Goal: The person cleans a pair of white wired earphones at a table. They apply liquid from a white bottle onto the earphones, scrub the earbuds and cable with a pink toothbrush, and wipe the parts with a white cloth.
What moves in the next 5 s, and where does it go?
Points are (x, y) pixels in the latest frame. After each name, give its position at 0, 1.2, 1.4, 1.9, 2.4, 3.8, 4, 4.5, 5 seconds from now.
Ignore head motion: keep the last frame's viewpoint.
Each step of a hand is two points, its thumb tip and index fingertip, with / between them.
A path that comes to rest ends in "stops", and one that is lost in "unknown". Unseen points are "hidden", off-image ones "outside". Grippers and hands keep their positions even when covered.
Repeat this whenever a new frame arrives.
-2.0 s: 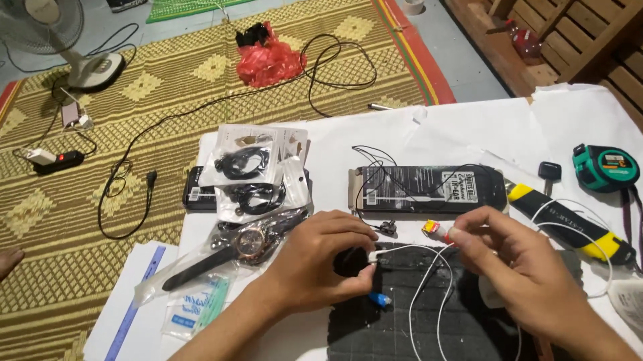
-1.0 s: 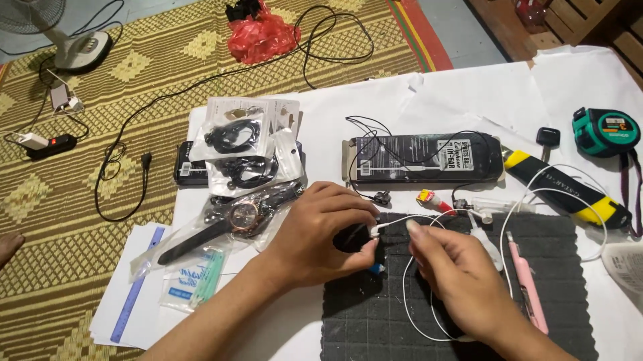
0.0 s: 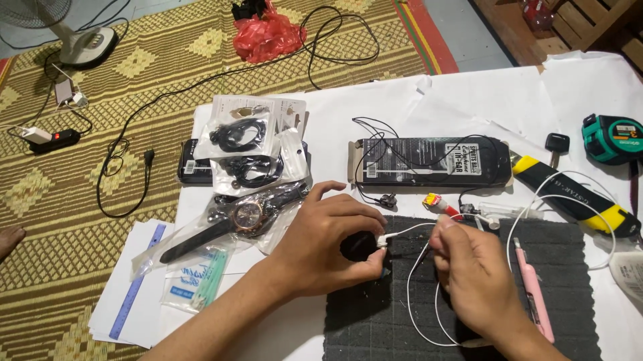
white wired earphones: (418, 257) (434, 241) (434, 241) (436, 236) (437, 236) (438, 236) (436, 236) (438, 238) (415, 268)
clear plastic vial: (510, 211) (510, 211) (510, 211) (510, 211) (510, 211) (509, 207) (505, 207) (510, 198) (554, 265)
left hand: (379, 255)/(380, 241) (355, 234)/(356, 223) (355, 230)/(357, 220) (379, 245)/(382, 234) (388, 262)/(390, 248) (376, 252)/(378, 239) (377, 252)/(377, 237) (374, 248)/(376, 236) (368, 246)/(370, 233)
right hand: (448, 221)/(436, 259) (506, 257)/(484, 288) (514, 259)/(493, 297) (511, 249)/(497, 291) (501, 238)/(485, 276) (495, 215)/(506, 194) (489, 221)/(499, 202) (500, 204)/(500, 186) (427, 269)/(429, 252)

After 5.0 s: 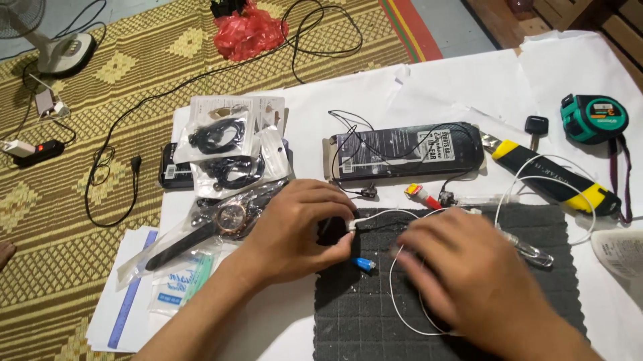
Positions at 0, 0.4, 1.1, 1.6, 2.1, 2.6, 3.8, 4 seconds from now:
white wired earphones: (394, 259) (418, 226) (420, 222) (418, 222) (416, 227) (414, 232) (395, 262) (392, 264)
pink pen-shaped tool: (522, 299) (522, 299) (522, 299) (522, 299) (522, 299) (522, 299) (401, 246) (395, 245)
left hand: (347, 239)/(348, 227) (354, 238)/(355, 227) (361, 240)/(364, 225) (360, 238)/(362, 224) (345, 235)/(349, 222) (365, 257)/(365, 244) (364, 248)/(365, 234) (367, 248)/(365, 231)
right hand: (405, 259)/(407, 242) (492, 182)/(491, 167) (445, 265)/(444, 250) (442, 271)/(442, 263) (512, 230)/(520, 221) (535, 251)/(546, 227) (417, 248)/(403, 233) (412, 243)/(402, 230)

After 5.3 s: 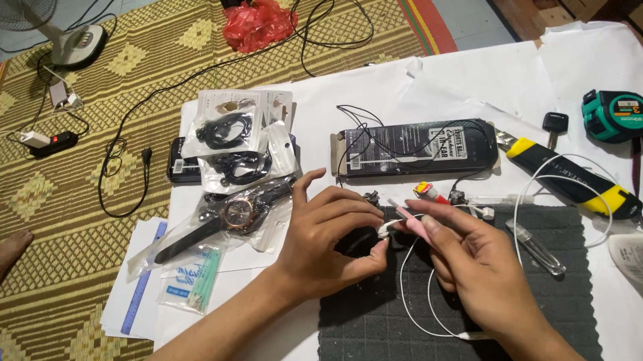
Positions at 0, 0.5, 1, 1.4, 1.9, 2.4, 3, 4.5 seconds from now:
white wired earphones: (410, 251) (409, 249) (414, 229) (419, 220) (413, 205) (415, 187) (419, 193) (430, 215)
pink pen-shaped tool: (422, 230) (436, 238) (453, 229) (482, 215) (448, 227) (412, 221) (408, 224) (397, 226)
left hand: (383, 245)/(382, 230) (383, 242)/(383, 226) (378, 239)/(377, 225) (359, 225)/(356, 214) (368, 231)/(365, 221) (375, 232)/(369, 222) (386, 246)/(379, 236) (388, 245)/(385, 236)
right hand: (427, 228)/(405, 207) (421, 235)/(414, 211) (443, 227)/(459, 204) (474, 211)/(500, 195) (431, 231)/(458, 196) (418, 234)/(394, 241) (414, 230)/(388, 218) (408, 234)/(390, 245)

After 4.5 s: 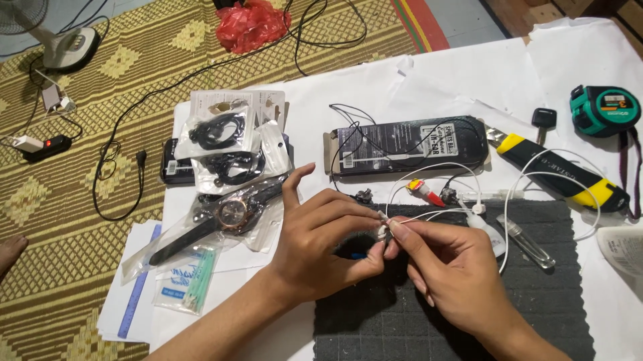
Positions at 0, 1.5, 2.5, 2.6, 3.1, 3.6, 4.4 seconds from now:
pink pen-shaped tool: (390, 224) hidden (432, 220) (432, 218) (420, 214) (435, 207) (460, 230)
left hand: (381, 243)/(378, 234) (353, 228)/(349, 223) (392, 272)/(391, 259) (393, 275)/(392, 260) (393, 267)/(394, 252) (385, 265)/(386, 248) (390, 274)/(392, 254)
right hand: (401, 231)/(384, 243) (497, 190)/(479, 180) (430, 223)/(418, 212) (430, 223)/(418, 211) (424, 225)/(412, 218) (435, 219)/(427, 205) (461, 206)/(443, 194)

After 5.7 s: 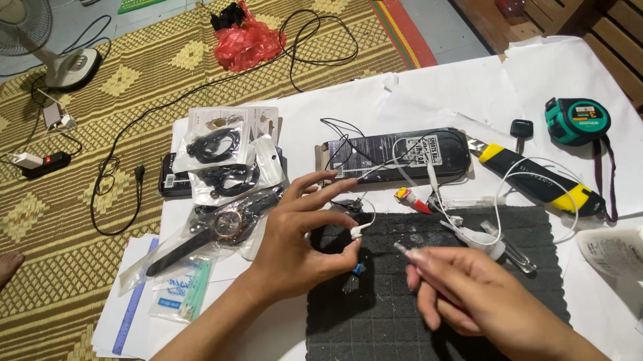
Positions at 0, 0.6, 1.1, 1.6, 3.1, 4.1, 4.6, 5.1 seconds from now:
white wired earphones: (412, 165) (412, 151) (403, 155) (404, 166) (412, 214) (410, 218) (403, 213) (413, 218)
pink pen-shaped tool: (430, 273) (468, 204) (470, 205) (442, 258) (450, 258) (450, 253) (415, 249) (453, 268)
left hand: (353, 247)/(355, 237) (351, 248)/(347, 239) (348, 241)/(336, 229) (363, 203)/(359, 207) (398, 257)/(415, 247) (407, 259)/(412, 248) (410, 258)/(416, 252) (418, 259)/(424, 255)
right hand: (424, 253)/(410, 287) (468, 216)/(454, 216) (467, 212)/(460, 211) (423, 253)/(407, 242) (428, 266)/(429, 255) (427, 254)/(422, 257) (413, 242)/(409, 231) (445, 197)/(438, 191)

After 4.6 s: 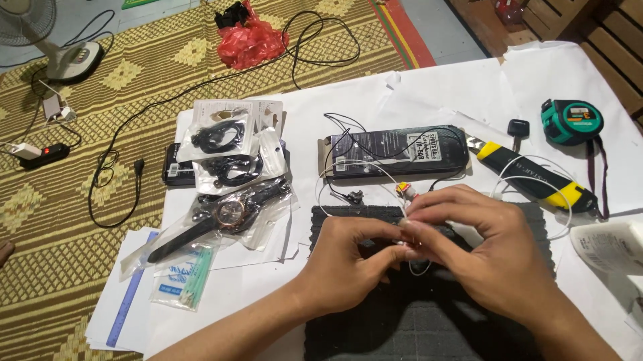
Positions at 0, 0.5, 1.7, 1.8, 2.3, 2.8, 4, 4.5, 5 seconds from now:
white wired earphones: (404, 209) (413, 214) (418, 247) (415, 249) (413, 249) (411, 262) (415, 244) (413, 242) (452, 230)
pink pen-shaped tool: (414, 244) (451, 263) (430, 236) (430, 237) (426, 224) (419, 240) (441, 210) (426, 213) (480, 216)
left hand: (409, 252)/(415, 247) (417, 253)/(422, 250) (408, 251)/(411, 232) (409, 254)/(412, 230) (410, 263)/(419, 212) (408, 263)/(415, 224) (420, 278)/(419, 224) (416, 254)/(415, 264) (432, 308)/(423, 314)
right hand: (412, 237)/(409, 227) (444, 195)/(437, 189) (430, 247)/(418, 238) (430, 247)/(416, 233) (437, 236)/(420, 208) (419, 252)/(409, 231) (448, 227)/(436, 203) (438, 235)/(426, 215) (477, 192)/(462, 178)

